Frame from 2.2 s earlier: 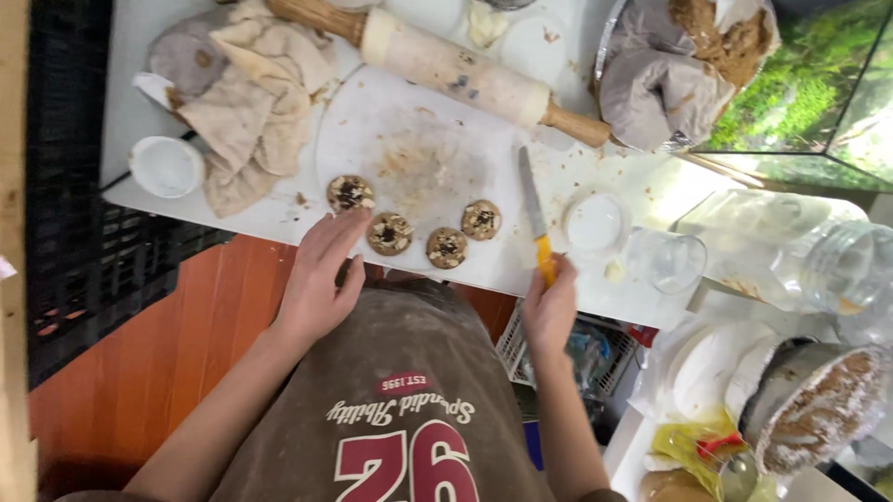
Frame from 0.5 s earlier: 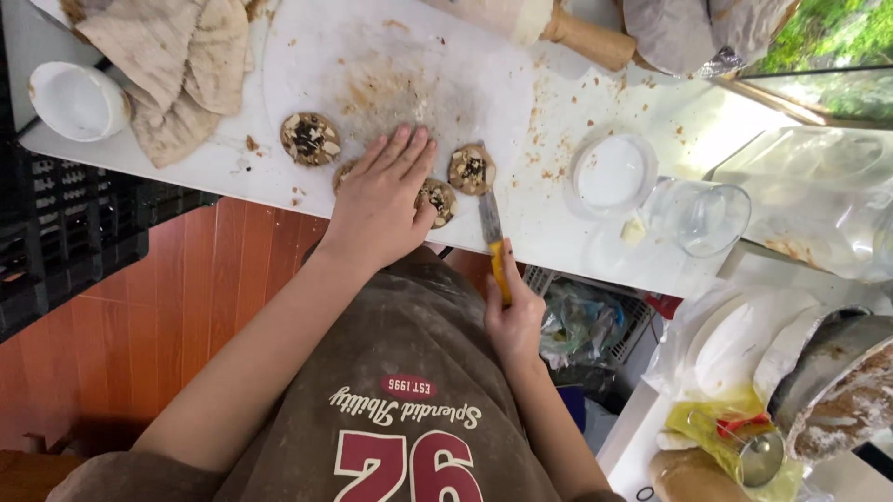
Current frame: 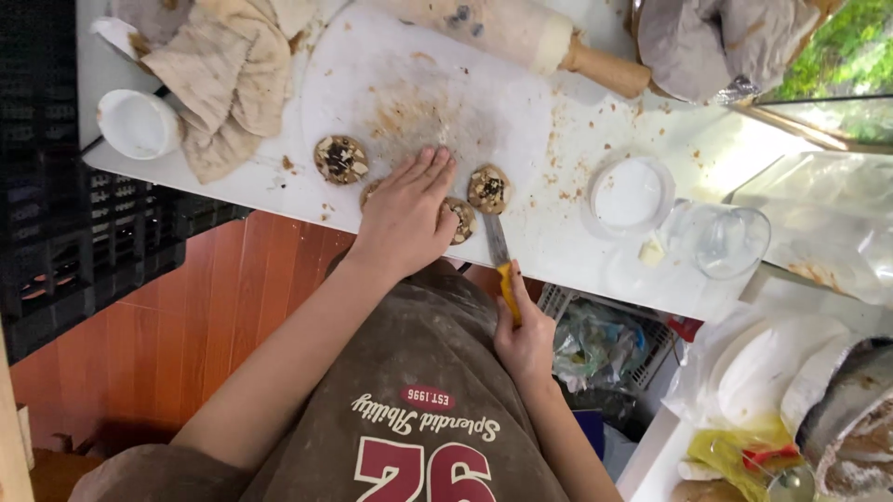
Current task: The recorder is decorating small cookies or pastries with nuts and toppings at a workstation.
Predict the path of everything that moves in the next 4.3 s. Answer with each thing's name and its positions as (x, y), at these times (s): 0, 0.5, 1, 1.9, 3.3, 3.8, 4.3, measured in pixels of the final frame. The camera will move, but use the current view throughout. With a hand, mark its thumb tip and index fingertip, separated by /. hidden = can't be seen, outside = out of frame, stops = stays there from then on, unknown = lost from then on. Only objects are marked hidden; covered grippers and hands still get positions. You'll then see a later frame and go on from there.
yellow-handled knife: (500, 255) (513, 252) (523, 253) (522, 152) (460, 139) stops
round cookie topped with nuts and chocolate: (488, 190) (495, 188) (498, 175) (350, 99) outside outside outside
left hand: (445, 201)/(446, 157) (449, 191)/(448, 149) (462, 126)/(515, 153) (297, 69)/(339, 61) outside outside outside
right hand: (501, 296)/(516, 254) (517, 294)/(529, 256) (530, 305)/(543, 256) (546, 216)/(565, 163) outside outside outside

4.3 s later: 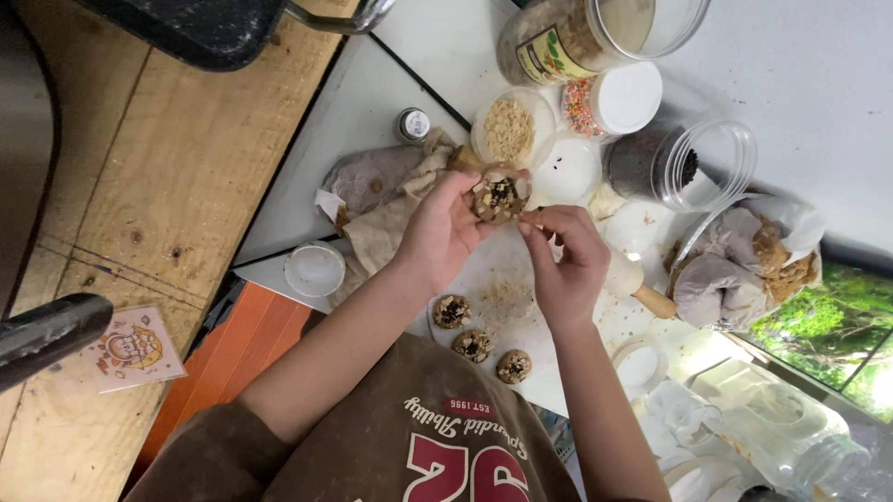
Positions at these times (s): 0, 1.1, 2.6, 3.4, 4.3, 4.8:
round cookie topped with nuts and chocolate: (500, 195) (520, 207) (531, 216) (538, 222) (562, 275) (563, 340)
left hand: (469, 171)/(508, 165) (490, 183)/(530, 180) (537, 237)/(548, 196) (541, 245)/(555, 203) (554, 253)/(578, 245) (563, 320)/(585, 313)
right hand: (525, 223)/(530, 217) (561, 227)/(564, 222) (554, 234)/(576, 225) (565, 239)/(577, 231) (625, 280)/(585, 244) (647, 321)/(601, 306)

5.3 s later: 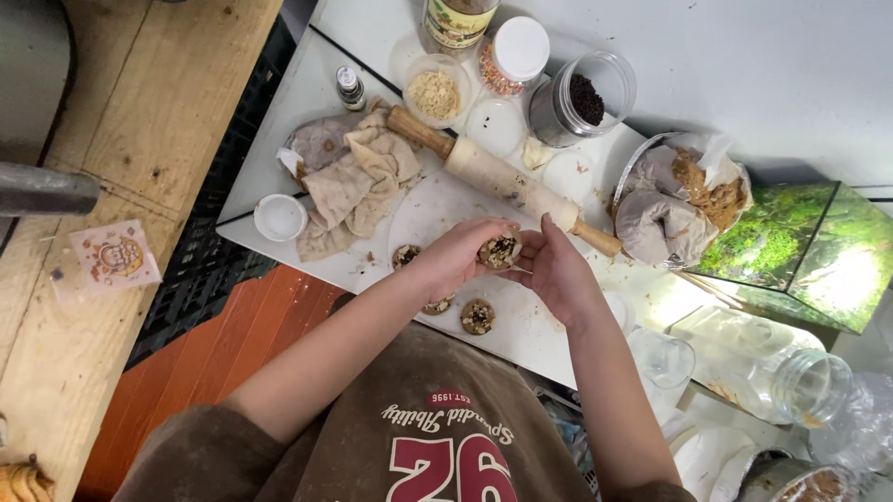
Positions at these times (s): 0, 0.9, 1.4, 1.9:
round cookie topped with nuts and chocolate: (500, 250) (504, 266) (502, 265) (518, 257)
left hand: (500, 224)/(520, 229) (510, 238)/(514, 249) (510, 241)/(520, 255) (519, 241)/(521, 204)
right hand: (548, 217)/(509, 238) (536, 255)/(513, 259) (518, 285)/(505, 259) (560, 258)/(525, 253)

